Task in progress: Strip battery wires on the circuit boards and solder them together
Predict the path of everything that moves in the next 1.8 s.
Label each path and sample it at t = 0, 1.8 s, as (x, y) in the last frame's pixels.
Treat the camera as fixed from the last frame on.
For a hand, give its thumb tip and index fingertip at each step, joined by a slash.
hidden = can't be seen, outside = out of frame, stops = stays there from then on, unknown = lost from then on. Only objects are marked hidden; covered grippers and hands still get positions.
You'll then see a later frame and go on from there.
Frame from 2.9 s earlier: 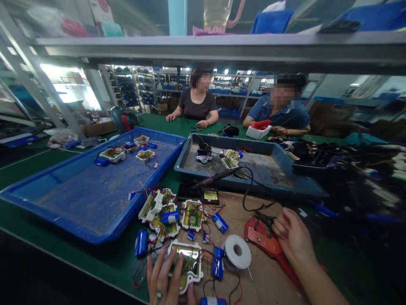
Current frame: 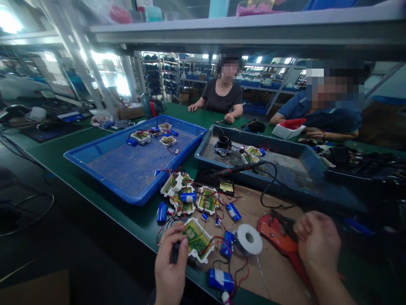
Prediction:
green circuit board in white housing: (197, 239) (204, 262)
left hand: (184, 240)/(186, 241) (192, 257)/(194, 256)
right hand: (303, 214)/(311, 218) (213, 292)/(218, 267)

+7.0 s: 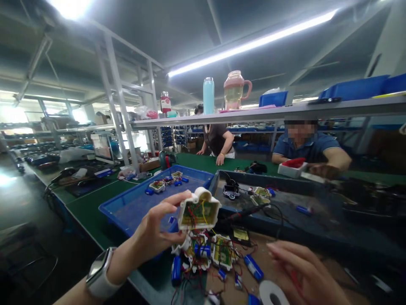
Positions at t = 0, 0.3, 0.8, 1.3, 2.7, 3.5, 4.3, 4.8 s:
green circuit board in white housing: (199, 212) (220, 251) (216, 262) (211, 276) (224, 279) stops
left hand: (185, 230)/(176, 213) (213, 275)/(205, 249) (207, 288)/(200, 258) (192, 300)/(208, 274) (230, 270)/(233, 279) (225, 267)/(227, 274) stops

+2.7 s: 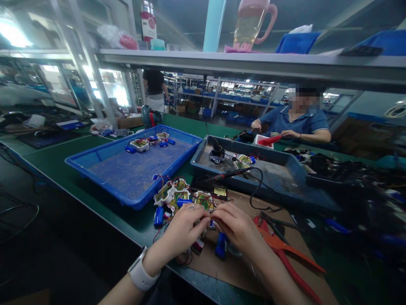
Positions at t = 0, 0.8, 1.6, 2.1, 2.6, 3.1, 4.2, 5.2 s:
right hand: (215, 219)/(210, 220) (213, 220)/(205, 211) (211, 222)/(204, 210) (210, 223)/(204, 210) (212, 218)/(209, 220) (213, 222)/(211, 224) (209, 223)/(205, 221) (212, 223)/(207, 217)

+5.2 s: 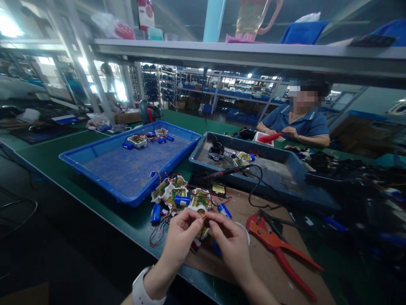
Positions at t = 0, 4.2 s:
large orange-red pliers: (274, 241) (305, 248)
left hand: (204, 219)/(202, 224) (183, 199)/(184, 197)
right hand: (210, 221)/(205, 215) (306, 268)/(307, 246)

